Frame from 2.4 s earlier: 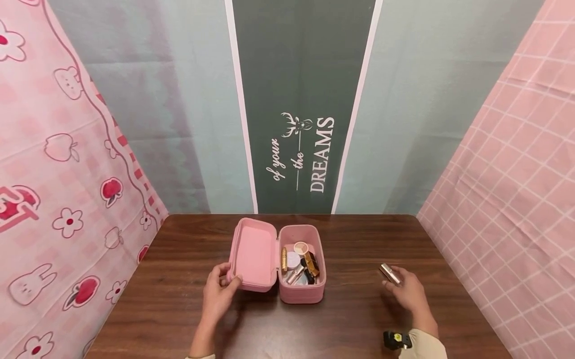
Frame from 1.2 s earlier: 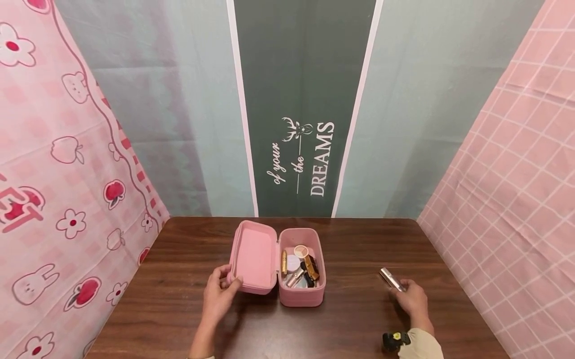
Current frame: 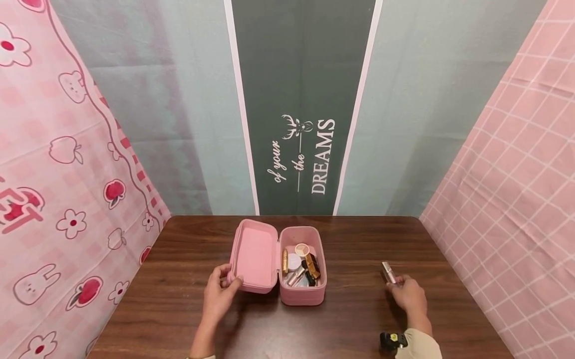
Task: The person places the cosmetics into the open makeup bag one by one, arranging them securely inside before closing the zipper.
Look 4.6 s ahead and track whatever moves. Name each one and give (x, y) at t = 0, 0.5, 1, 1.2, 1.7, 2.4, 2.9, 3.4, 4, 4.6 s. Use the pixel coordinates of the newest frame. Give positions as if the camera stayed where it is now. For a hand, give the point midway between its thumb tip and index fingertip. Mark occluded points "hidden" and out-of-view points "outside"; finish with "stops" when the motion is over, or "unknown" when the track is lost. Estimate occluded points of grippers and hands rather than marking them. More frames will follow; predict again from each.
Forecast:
silver cosmetic tube: (389, 273) (382, 271) (372, 264) (368, 261) (354, 255) (334, 253) (323, 255) (317, 257) (317, 262) (316, 265)
right hand: (402, 288) (395, 287) (383, 281) (378, 276) (367, 268) (343, 267) (332, 262) (323, 259) (324, 261) (324, 266)

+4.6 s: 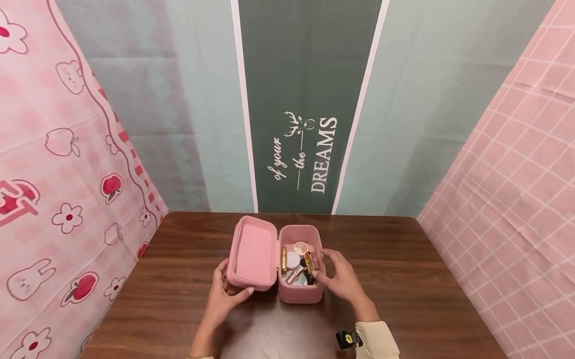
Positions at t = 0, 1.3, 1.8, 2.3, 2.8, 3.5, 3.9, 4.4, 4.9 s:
pink makeup case with silver handle: (288, 263) (291, 264) (292, 264) (293, 263) (295, 262) (297, 260) (297, 261) (300, 264) (300, 265)
left hand: (243, 276) (245, 277) (249, 271) (255, 263) (266, 263) (279, 269) (283, 274) (291, 284) (288, 282)
right hand: (324, 265) (325, 286) (325, 286) (325, 285) (326, 286) (329, 287) (329, 289) stops

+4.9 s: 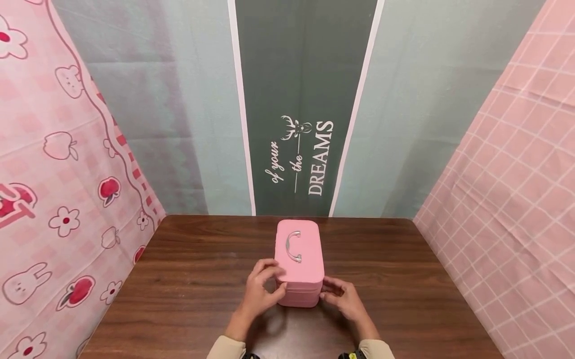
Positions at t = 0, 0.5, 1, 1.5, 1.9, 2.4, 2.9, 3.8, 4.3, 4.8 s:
left hand: (288, 280) (279, 274) (277, 277) (276, 280) (272, 283) (269, 284) (268, 283) (266, 279) (268, 286) (266, 286)
right hand: (328, 290) (308, 258) (300, 261) (300, 260) (299, 260) (299, 261) (296, 254) (295, 250) (297, 246) (305, 246)

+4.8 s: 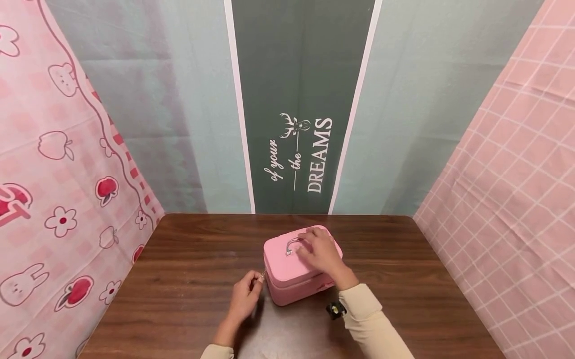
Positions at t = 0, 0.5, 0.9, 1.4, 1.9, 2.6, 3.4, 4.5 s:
left hand: (266, 285) (266, 284) (264, 280) (262, 277) (263, 277) (261, 275) (264, 273) (264, 269)
right hand: (305, 244) (316, 240) (319, 238) (318, 241) (311, 238) (311, 238) stops

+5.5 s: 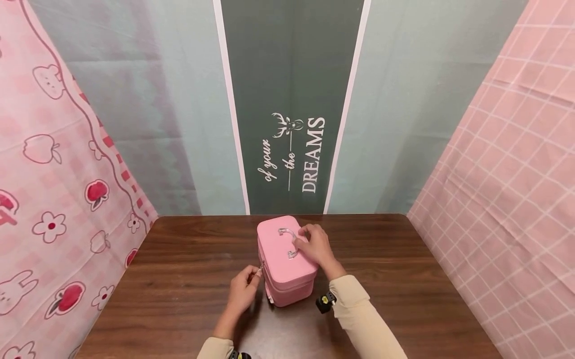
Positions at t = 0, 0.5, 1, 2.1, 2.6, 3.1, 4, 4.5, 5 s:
right hand: (302, 240) (300, 239) (306, 239) (287, 247) (286, 244) (285, 245) (285, 242) (288, 237) (292, 238)

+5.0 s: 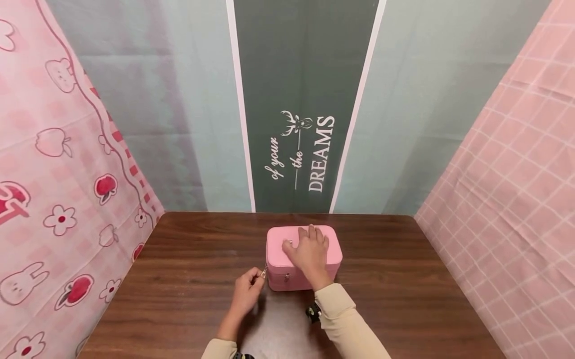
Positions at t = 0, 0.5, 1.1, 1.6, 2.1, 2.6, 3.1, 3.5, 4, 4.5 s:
left hand: (267, 284) (266, 283) (266, 280) (267, 279) (265, 281) (269, 281) (274, 283) (268, 262) (282, 256) (281, 255)
right hand: (298, 237) (303, 241) (305, 242) (306, 243) (306, 248) (306, 248) (307, 251) (333, 248) (343, 256) (341, 259)

